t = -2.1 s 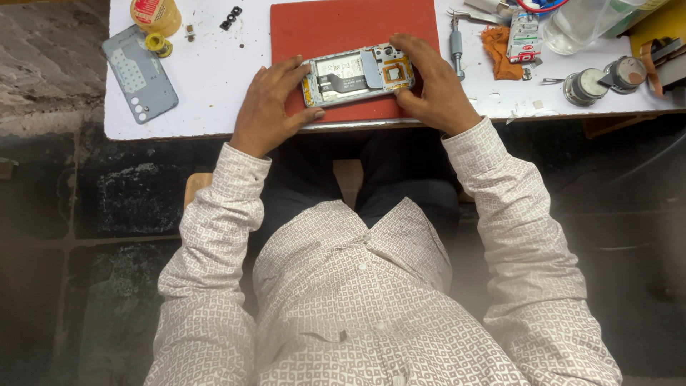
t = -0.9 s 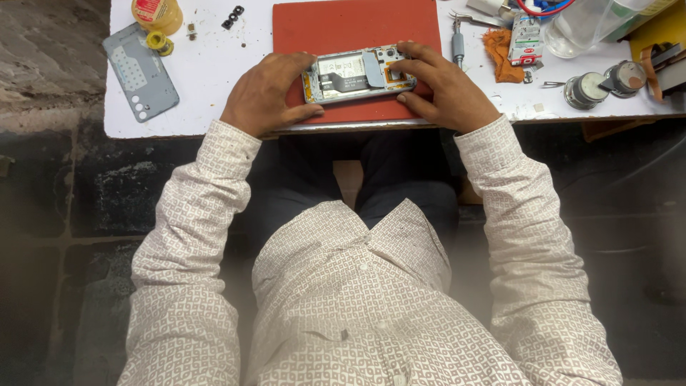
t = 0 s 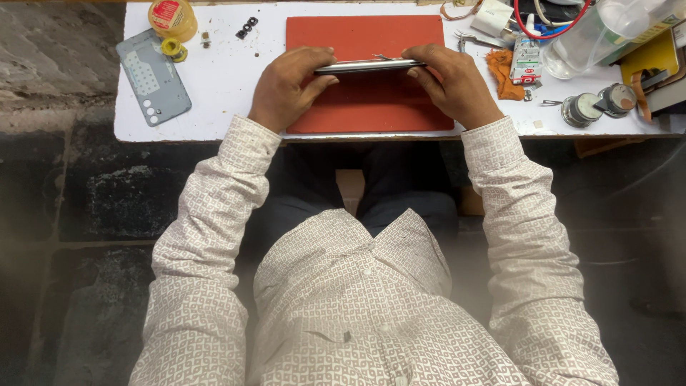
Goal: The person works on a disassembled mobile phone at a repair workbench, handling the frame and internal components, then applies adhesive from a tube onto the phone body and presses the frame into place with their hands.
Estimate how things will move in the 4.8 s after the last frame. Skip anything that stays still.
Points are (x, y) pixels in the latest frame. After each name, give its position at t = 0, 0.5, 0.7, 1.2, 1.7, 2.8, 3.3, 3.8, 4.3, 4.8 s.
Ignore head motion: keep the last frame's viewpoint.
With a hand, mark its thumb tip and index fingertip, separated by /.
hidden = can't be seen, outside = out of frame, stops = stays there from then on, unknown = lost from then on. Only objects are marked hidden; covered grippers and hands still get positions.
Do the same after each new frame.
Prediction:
opened smartphone with exposed internals: (370, 66) (372, 66) (375, 69) (378, 69) (380, 69) (369, 84) (370, 81) (370, 66) (381, 71) (382, 72)
left hand: (337, 82)/(330, 58) (335, 78)/(332, 59) (335, 79)/(333, 59) (369, 67)/(366, 49) (374, 67)/(372, 55) (306, 89)/(294, 53) (313, 56)/(321, 67) (311, 44)/(315, 43) (327, 63)/(331, 53) (341, 70)/(340, 58)
right hand: (409, 71)/(407, 53) (407, 73)/(407, 56) (408, 78)/(410, 61) (406, 78)/(409, 57) (399, 73)/(406, 58) (392, 94)/(394, 91) (398, 97)/(396, 97) (394, 94)/(414, 65) (425, 68)/(427, 52) (422, 71)/(427, 57)

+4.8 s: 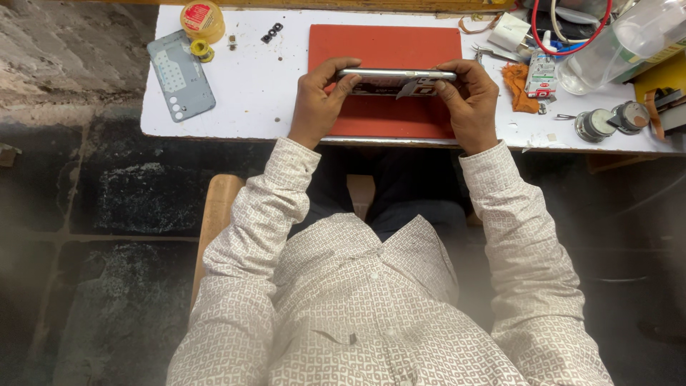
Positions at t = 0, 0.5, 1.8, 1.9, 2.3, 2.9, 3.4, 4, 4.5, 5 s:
opened smartphone with exposed internals: (397, 81) (391, 80) (396, 76) (395, 76) (395, 77) (387, 75) (389, 45) (386, 80) (386, 88) (386, 90)
left hand: (357, 77)/(357, 66) (359, 78)/(358, 69) (350, 73)/(353, 61) (349, 73)/(353, 62) (347, 74)/(352, 63) (340, 67)/(343, 55) (342, 65)/(345, 55) (373, 77)/(377, 59) (374, 89)/(376, 73) (375, 92)/(377, 74)
right hand: (436, 82)/(441, 69) (390, 83)/(399, 64) (431, 67)/(433, 57) (430, 67)/(433, 58) (441, 70)/(441, 61) (442, 67)/(442, 55) (442, 48)/(446, 34) (409, 82)/(415, 62) (407, 90)/(414, 78) (391, 92)/(402, 78)

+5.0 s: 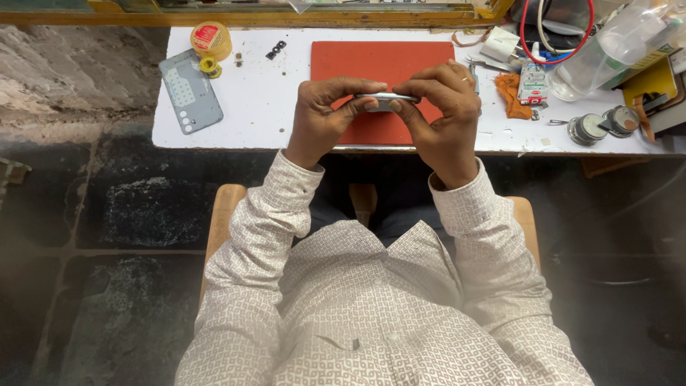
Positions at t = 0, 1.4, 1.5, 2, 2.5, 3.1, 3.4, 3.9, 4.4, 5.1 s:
opened smartphone with exposed internals: (385, 101) (389, 101) (389, 101) (382, 100) (396, 99) (398, 98) (396, 97) (396, 92) (385, 85) (371, 83)
left hand: (375, 103)/(376, 87) (367, 107)/(368, 93) (367, 105)/(367, 93) (369, 106)/(370, 94) (370, 104)/(371, 93) (368, 103)/(369, 91) (367, 102)/(368, 92) (363, 96)/(364, 81) (342, 78)/(335, 58) (328, 70)/(334, 65)
right hand: (389, 103)/(400, 89) (391, 105)/(396, 90) (387, 108)/(394, 91) (383, 100)/(388, 96) (413, 99)/(416, 87) (428, 99)/(435, 87) (435, 97)/(442, 88) (446, 92)/(444, 83) (442, 64)/(436, 64) (420, 96)/(423, 76)

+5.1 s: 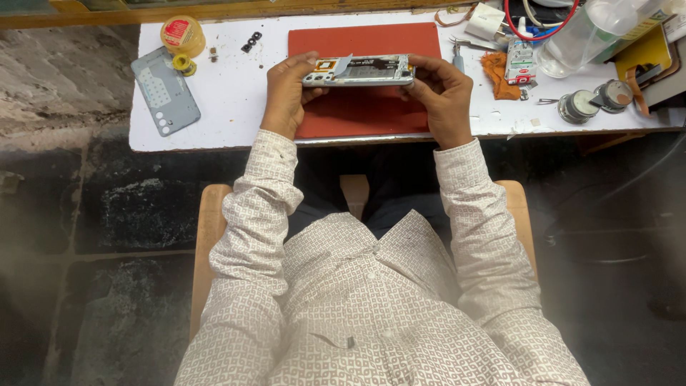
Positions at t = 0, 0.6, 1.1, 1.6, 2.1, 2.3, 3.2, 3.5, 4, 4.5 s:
opened smartphone with exposed internals: (358, 71) (357, 69) (355, 68) (356, 69) (356, 71) (356, 69) (356, 85) stops
left hand: (313, 59)/(319, 54) (309, 56)/(302, 37) (307, 57)/(297, 35) (307, 58)/(296, 36) (308, 59)/(298, 36) (308, 59)/(297, 36) (314, 81)/(310, 66) (316, 84)/(311, 65) (320, 84)/(315, 70) (332, 113)/(317, 54)
right hand: (408, 81)/(411, 60) (404, 86)/(414, 52) (412, 81)/(414, 50) (413, 86)/(413, 52) (408, 86)/(413, 52) (415, 88)/(410, 52) (422, 94)/(406, 85) (415, 104)/(403, 90) (414, 108)/(405, 99) (425, 106)/(417, 91)

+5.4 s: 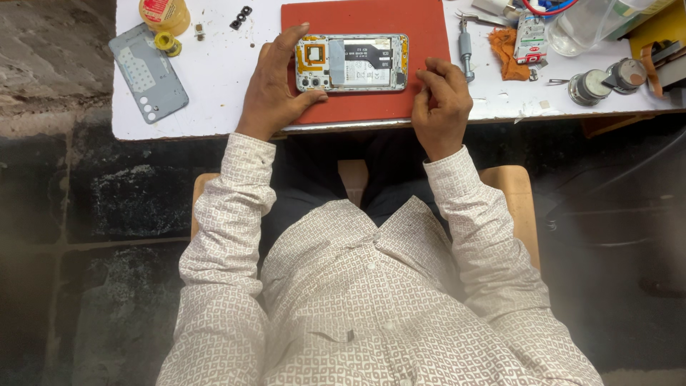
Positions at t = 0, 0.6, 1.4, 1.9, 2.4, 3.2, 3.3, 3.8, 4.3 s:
white and red adhesive tube: (531, 39) (531, 39) (531, 39) (531, 39) (532, 34) (422, 149) (421, 150) (408, 144) (406, 151)
left hand: (328, 105)/(304, 28) (329, 103)/(310, 35) (309, 62)/(292, 31) (257, 67)/(255, 66) (253, 72)/(252, 69) (369, 157)/(370, 139) (372, 166)/(373, 145) (374, 165)/(363, 157) (362, 167)/(358, 165)
right hand: (428, 86)/(421, 73) (416, 96)/(407, 84) (426, 89)/(421, 73) (437, 78)/(438, 65) (514, 48)/(550, 18) (430, 178)/(417, 130) (424, 181)/(412, 135) (414, 152)/(407, 103) (410, 160)/(408, 134)

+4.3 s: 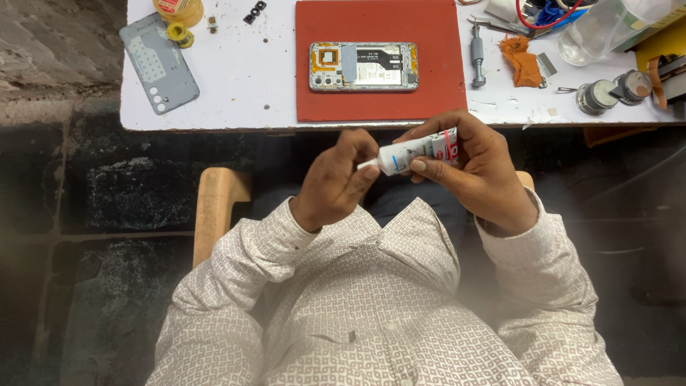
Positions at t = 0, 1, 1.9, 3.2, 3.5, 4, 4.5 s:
white and red adhesive tube: (418, 152) (461, 80) (450, 78) (529, 49) (527, 50) stops
small white adhesive tube cap: (367, 165) (374, 167) (375, 173) (396, 87) (395, 86) stops
left hand: (369, 166)/(364, 165) (395, 165)/(380, 170) (400, 174)/(377, 180) (402, 90)/(401, 85) stops
right hand: (417, 161)/(416, 136) (451, 84)/(464, 66) (444, 79)/(455, 64) (509, 54)/(529, 40) stops

